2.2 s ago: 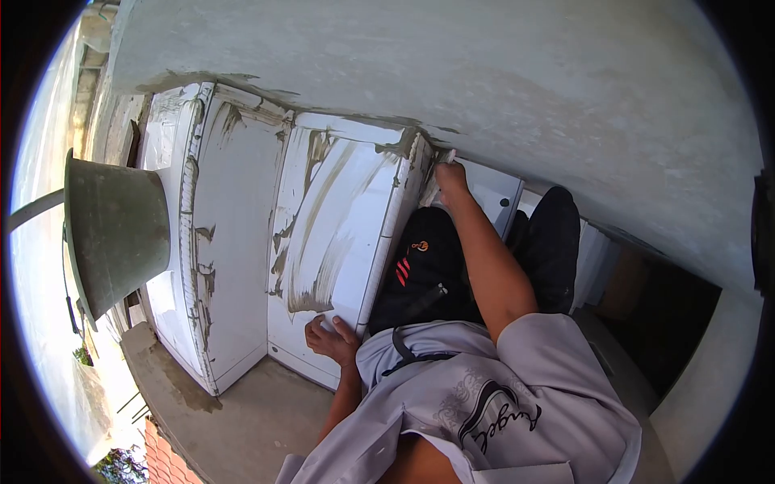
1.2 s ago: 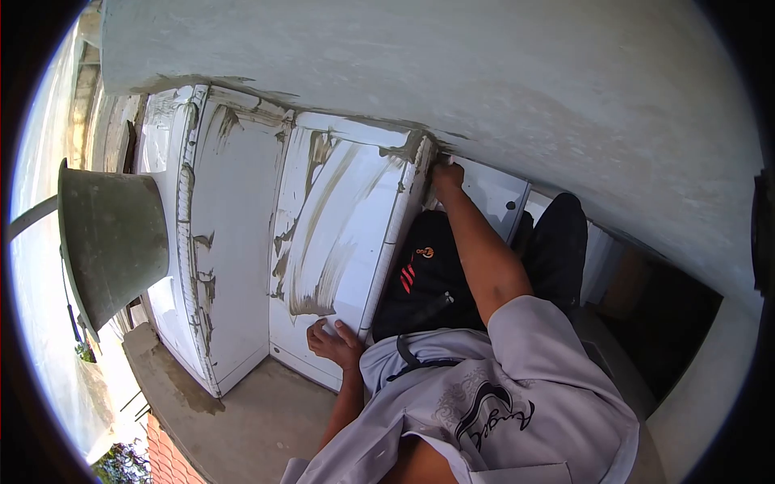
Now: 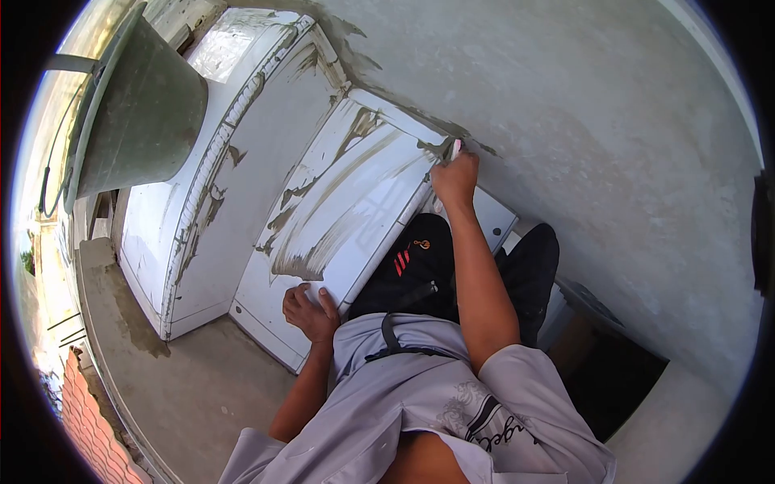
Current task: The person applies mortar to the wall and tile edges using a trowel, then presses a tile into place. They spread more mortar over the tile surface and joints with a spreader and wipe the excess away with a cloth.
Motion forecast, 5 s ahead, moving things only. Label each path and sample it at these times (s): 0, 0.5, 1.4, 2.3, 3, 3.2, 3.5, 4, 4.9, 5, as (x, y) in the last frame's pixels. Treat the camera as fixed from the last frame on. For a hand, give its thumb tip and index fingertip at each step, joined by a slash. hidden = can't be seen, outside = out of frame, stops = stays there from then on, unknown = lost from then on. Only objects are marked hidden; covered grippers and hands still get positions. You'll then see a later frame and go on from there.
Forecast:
pink and white grout spreader: (449, 163) (460, 173) (382, 119) (321, 164) (358, 101) (347, 107) (272, 240) (267, 253) (355, 105) (359, 103)
right hand: (442, 165)/(453, 150) (452, 161)/(460, 158) (372, 123)/(386, 118) (310, 154)/(311, 150) (362, 104)/(361, 95) (351, 116)/(348, 103) (272, 238)/(271, 233) (269, 259)/(267, 253) (344, 97)/(355, 94) (348, 95)/(356, 91)

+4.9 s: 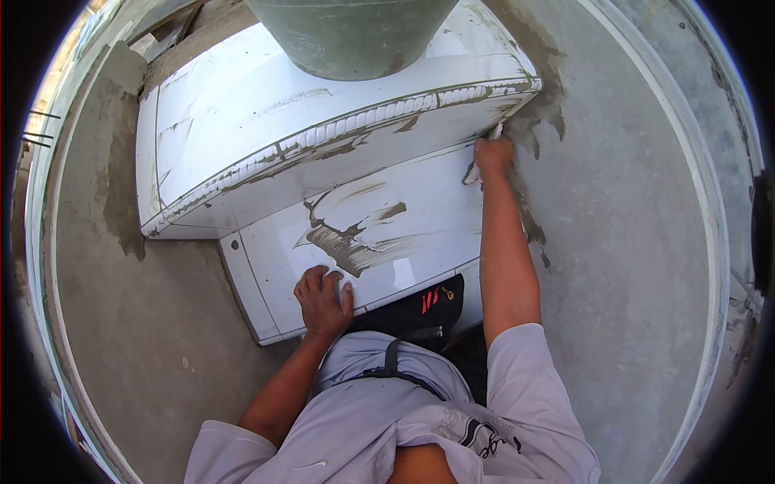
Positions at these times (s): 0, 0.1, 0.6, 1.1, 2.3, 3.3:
pink and white grout spreader: (482, 155) (482, 154) (473, 169) (470, 151) (518, 161) (479, 154)
right hand: (481, 143)/(487, 146) (481, 142)/(485, 142) (482, 156)/(485, 153) (491, 131)/(489, 137) (478, 163)/(482, 163) (480, 156)/(480, 141)

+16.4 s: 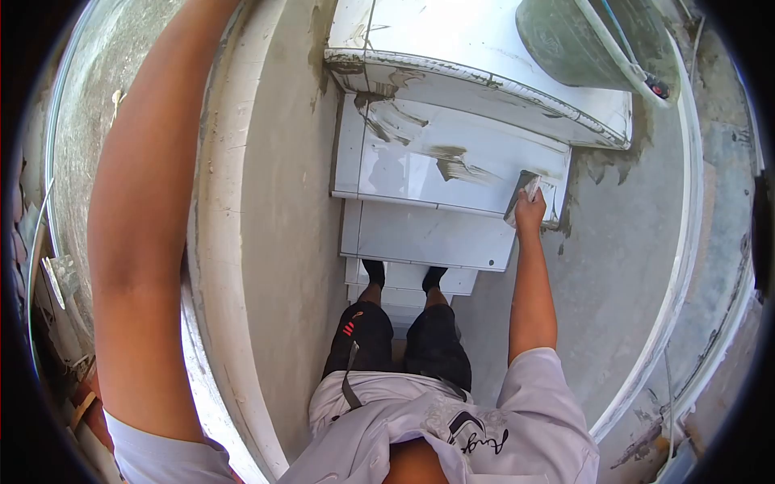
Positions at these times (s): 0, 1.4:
pink and white grout spreader: (522, 198) (398, 108)
left hand: outside (389, 194)/(353, 160)
right hand: (520, 191)/(524, 184) (390, 125)/(400, 108)

